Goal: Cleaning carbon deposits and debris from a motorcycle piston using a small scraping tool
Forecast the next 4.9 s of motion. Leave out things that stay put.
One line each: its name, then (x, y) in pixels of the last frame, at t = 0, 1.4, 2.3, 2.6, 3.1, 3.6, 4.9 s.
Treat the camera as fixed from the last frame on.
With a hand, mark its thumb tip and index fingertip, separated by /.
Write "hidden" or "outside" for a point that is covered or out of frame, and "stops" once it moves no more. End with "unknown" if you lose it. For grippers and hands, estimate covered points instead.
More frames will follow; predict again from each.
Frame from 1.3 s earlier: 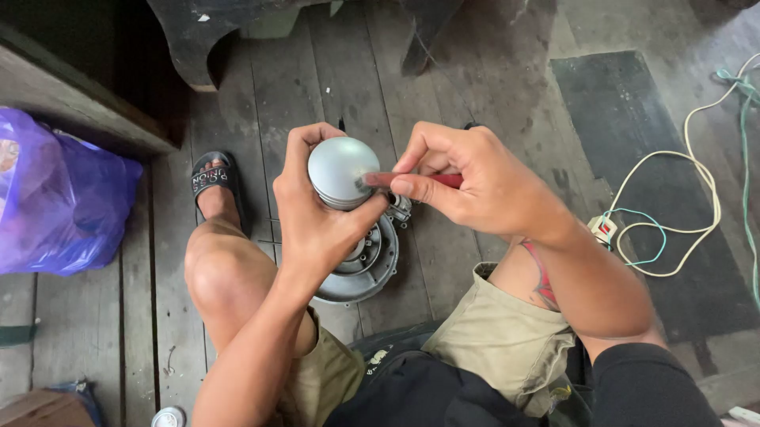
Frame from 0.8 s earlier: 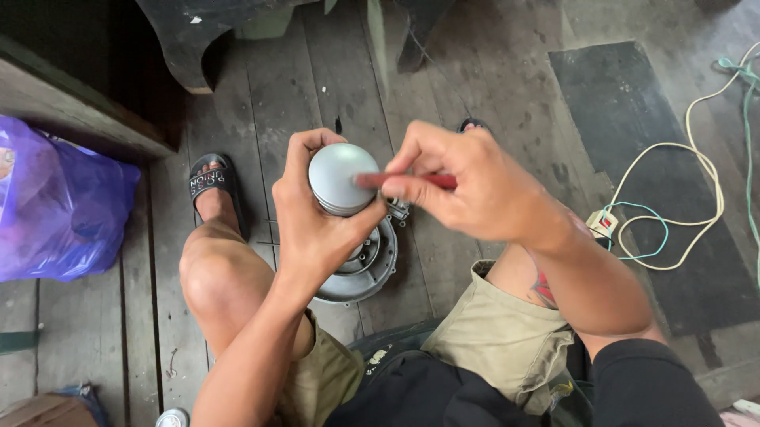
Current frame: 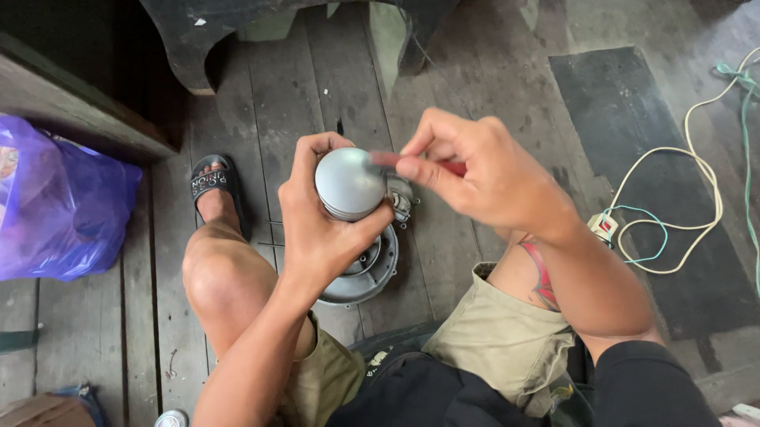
silver metal piston: (350, 185) (363, 192) (365, 191) (365, 193) (364, 190) (367, 192) (370, 186)
red toothbrush: (430, 165) (422, 183) (429, 198) (429, 173) (431, 186) (432, 177) (428, 164)
left hand: (384, 199)/(347, 156) (395, 209)/(361, 164) (409, 203)/(361, 165) (394, 212)/(362, 163) (397, 206)/(361, 164) (395, 212)/(364, 166) (415, 207)/(366, 160)
right hand: (398, 168)/(411, 168) (389, 191)/(404, 181) (400, 208)/(413, 191) (399, 180)/(415, 162) (400, 194)/(411, 181) (402, 183)/(417, 171) (407, 170)/(412, 154)

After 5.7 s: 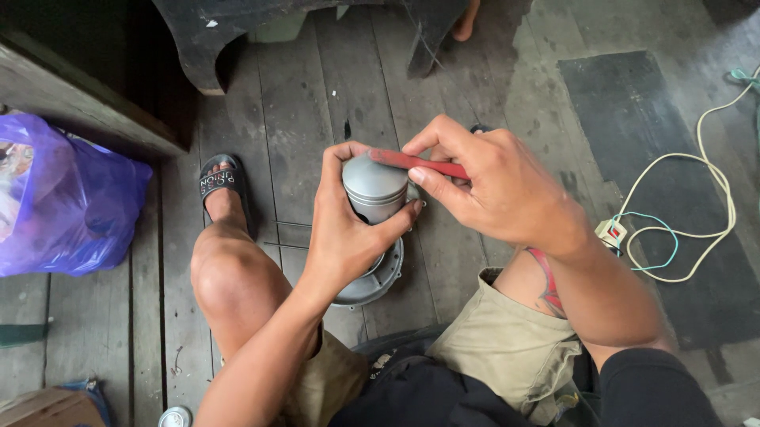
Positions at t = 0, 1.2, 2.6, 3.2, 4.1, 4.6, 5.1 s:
red toothbrush: (430, 166) (430, 168) (436, 172) (436, 182) (436, 190) (439, 162) (437, 195)
right hand: (417, 172)/(414, 156) (417, 175)/(410, 162) (415, 182)/(415, 166) (414, 195)/(409, 181) (416, 203)/(413, 186) (420, 172)/(424, 158) (415, 212)/(410, 193)

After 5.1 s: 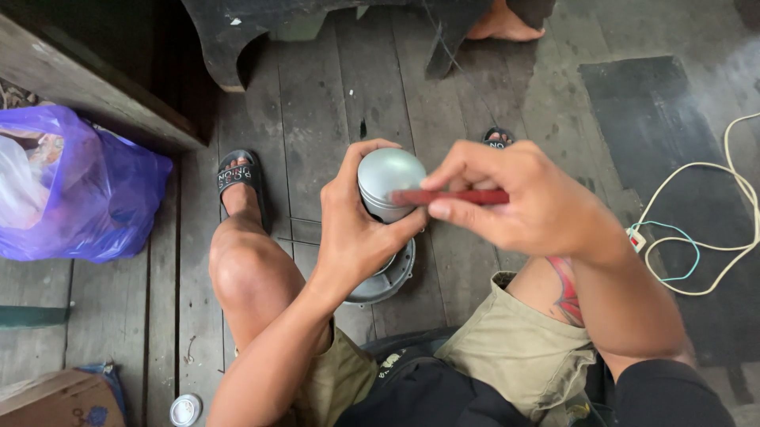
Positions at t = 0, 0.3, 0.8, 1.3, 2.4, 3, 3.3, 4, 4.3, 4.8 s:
silver metal piston: (392, 185) (388, 185) (388, 186) (381, 182) (397, 174) (379, 166) (380, 163) (374, 176) (362, 171) (386, 185)
red toothbrush: (455, 197) (457, 187) (459, 173) (461, 165) (467, 158) (449, 176) (451, 175) (452, 194) (442, 187) (435, 197)
left hand: (429, 204)/(398, 157) (428, 202)/(396, 158) (426, 201)/(395, 156) (422, 196)/(386, 153) (423, 190)/(400, 132) (400, 190)/(365, 126) (402, 190)/(364, 133) (419, 207)/(366, 133) (408, 202)/(347, 124) (429, 211)/(380, 140)
right hand: (432, 213)/(428, 194) (436, 199)/(433, 183) (433, 184)/(431, 167) (439, 173)/(438, 159) (442, 162)/(442, 146) (426, 181)/(425, 174) (433, 178)/(427, 170) (444, 214)/(417, 173) (461, 194)/(454, 213) (429, 200)/(425, 221)

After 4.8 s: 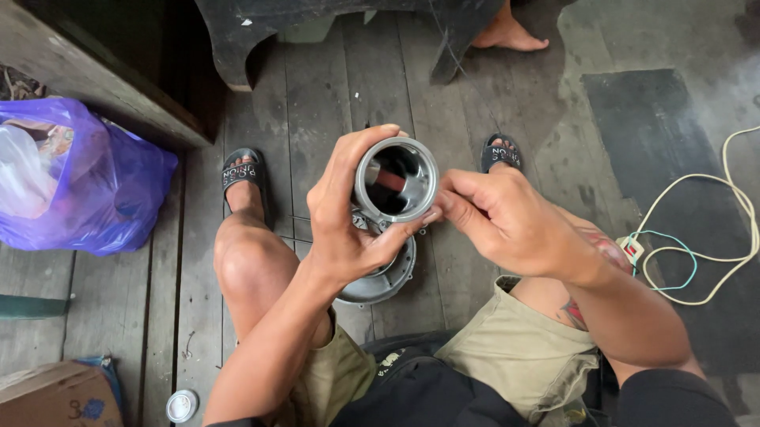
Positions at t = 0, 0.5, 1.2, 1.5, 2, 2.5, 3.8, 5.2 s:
silver metal piston: (395, 180) (243, 129) (342, 154) (398, 185) (393, 177) (323, 139) (406, 187) (383, 175)
red toothbrush: (442, 195) (450, 196) (450, 188) (450, 200) (443, 192) (463, 152) (420, 180) (466, 178)
left hand: (437, 207)/(392, 137) (298, 142)/(232, 88) (376, 167)/(333, 110) (440, 212)/(389, 142) (430, 204)/(381, 134) (295, 120)/(326, 109) (440, 210)/(422, 160) (358, 153)/(397, 125)
right hand: (435, 197)/(431, 218) (459, 198)/(493, 220) (452, 197)/(450, 203) (439, 208)/(450, 216) (432, 190)/(457, 217) (461, 171)/(459, 153) (426, 186)/(421, 179) (473, 185)/(474, 172)

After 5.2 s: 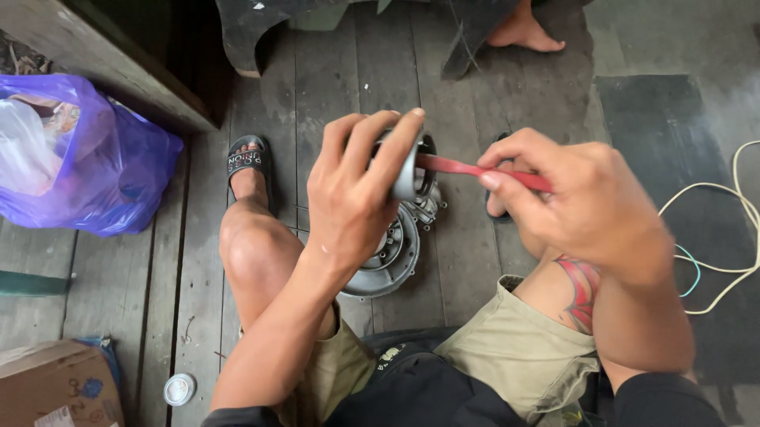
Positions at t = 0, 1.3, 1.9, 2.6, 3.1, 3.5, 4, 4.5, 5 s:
silver metal piston: (397, 166) (402, 167) (416, 173) (411, 173) (403, 165) (383, 161) (397, 166) (427, 177) (395, 157)
red toothbrush: (481, 172) (457, 197) (472, 190) (464, 187) (472, 201) (466, 224) (471, 172) (472, 176) (474, 185)
left hand: (372, 141)/(413, 114) (409, 161)/(414, 124) (409, 145)/(432, 133) (405, 150)/(427, 131) (389, 138)/(417, 122) (378, 141)/(384, 110) (383, 139)/(414, 119) (420, 145)/(443, 134) (388, 137)/(400, 106)
right hand: (488, 180)/(489, 167) (454, 204)/(469, 205) (458, 199)/(471, 193) (458, 192)/(480, 195) (481, 204)/(488, 211) (483, 232)/(472, 220) (472, 180)/(480, 172) (459, 186)/(470, 183) (481, 199)/(488, 193)

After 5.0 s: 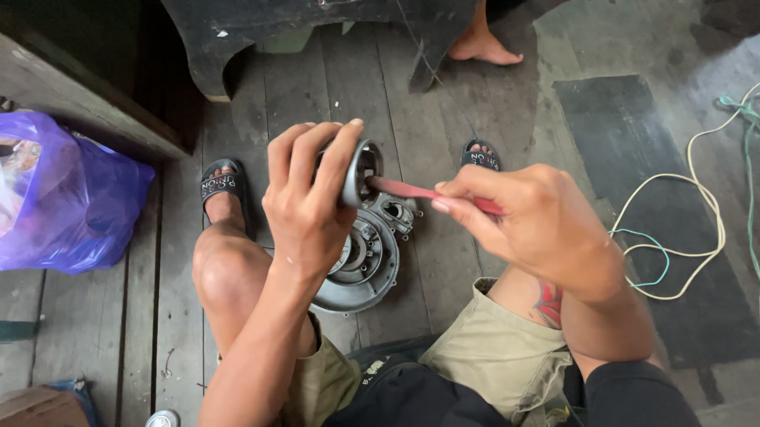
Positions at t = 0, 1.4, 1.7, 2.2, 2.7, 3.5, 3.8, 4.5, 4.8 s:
silver metal piston: (353, 173) (350, 174) (365, 181) (365, 175) (313, 153) (350, 189) (372, 207) (357, 185) (348, 185)
red toothbrush: (433, 195) (468, 137) (420, 169) (410, 171) (477, 116) (417, 214) (431, 156) (431, 141) (425, 216)
left hand: (344, 155)/(354, 125) (386, 193)/(356, 141) (393, 199)/(368, 146) (380, 196)/(357, 138) (331, 159)/(295, 114) (321, 148)/(382, 148) (358, 174)/(417, 159) (334, 145)/(387, 167) (323, 147)/(372, 146)
right hand: (440, 208)/(447, 202) (470, 139)/(472, 131) (426, 171)/(421, 171) (418, 176)/(416, 170) (480, 117)/(486, 117) (422, 213)/(438, 226) (434, 157)/(443, 180) (437, 139)/(456, 169) (429, 210)/(462, 231)

